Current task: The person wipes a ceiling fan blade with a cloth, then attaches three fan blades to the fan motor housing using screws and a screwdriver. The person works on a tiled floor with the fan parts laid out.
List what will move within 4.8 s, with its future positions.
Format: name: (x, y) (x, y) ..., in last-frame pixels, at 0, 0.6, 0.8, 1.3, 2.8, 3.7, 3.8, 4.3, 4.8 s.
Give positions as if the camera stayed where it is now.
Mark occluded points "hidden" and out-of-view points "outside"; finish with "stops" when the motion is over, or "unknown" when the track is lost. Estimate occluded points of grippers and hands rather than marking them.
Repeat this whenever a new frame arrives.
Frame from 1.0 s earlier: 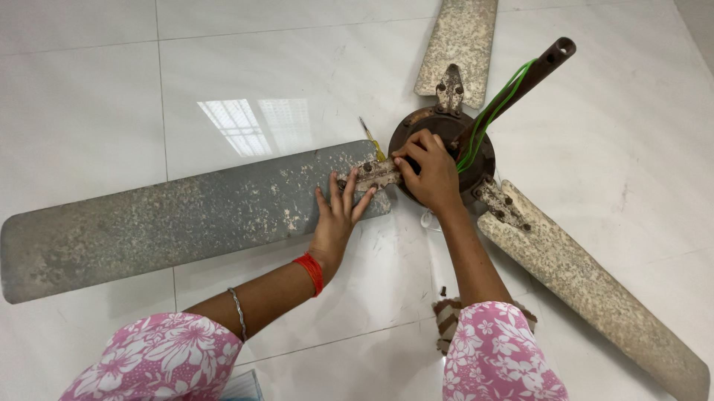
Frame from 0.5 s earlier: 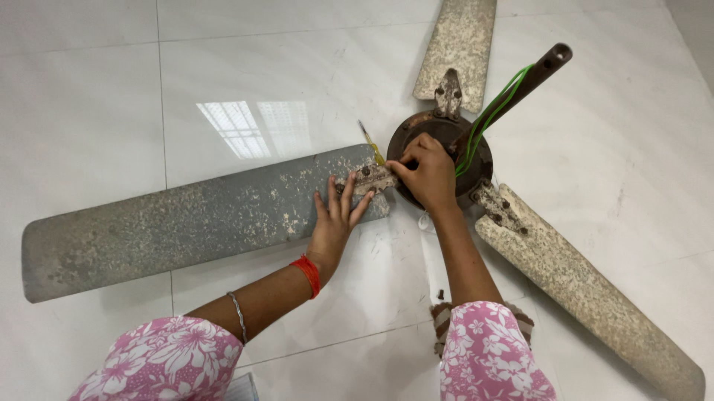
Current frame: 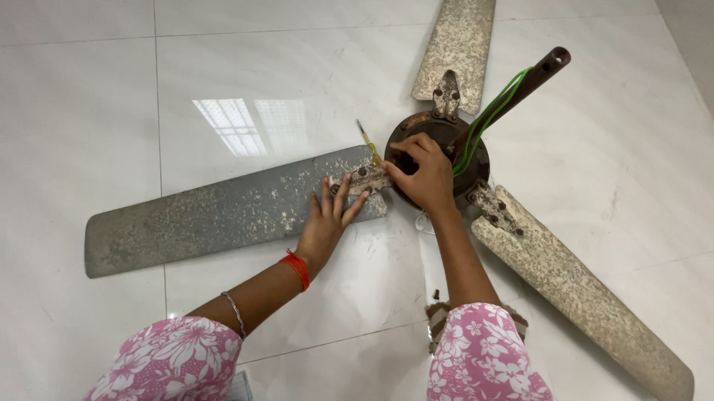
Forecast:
grey speckled fan blade: (236, 209) (239, 214) (240, 214) (217, 217) (232, 213) (234, 210) (238, 210) (235, 207) (235, 204)

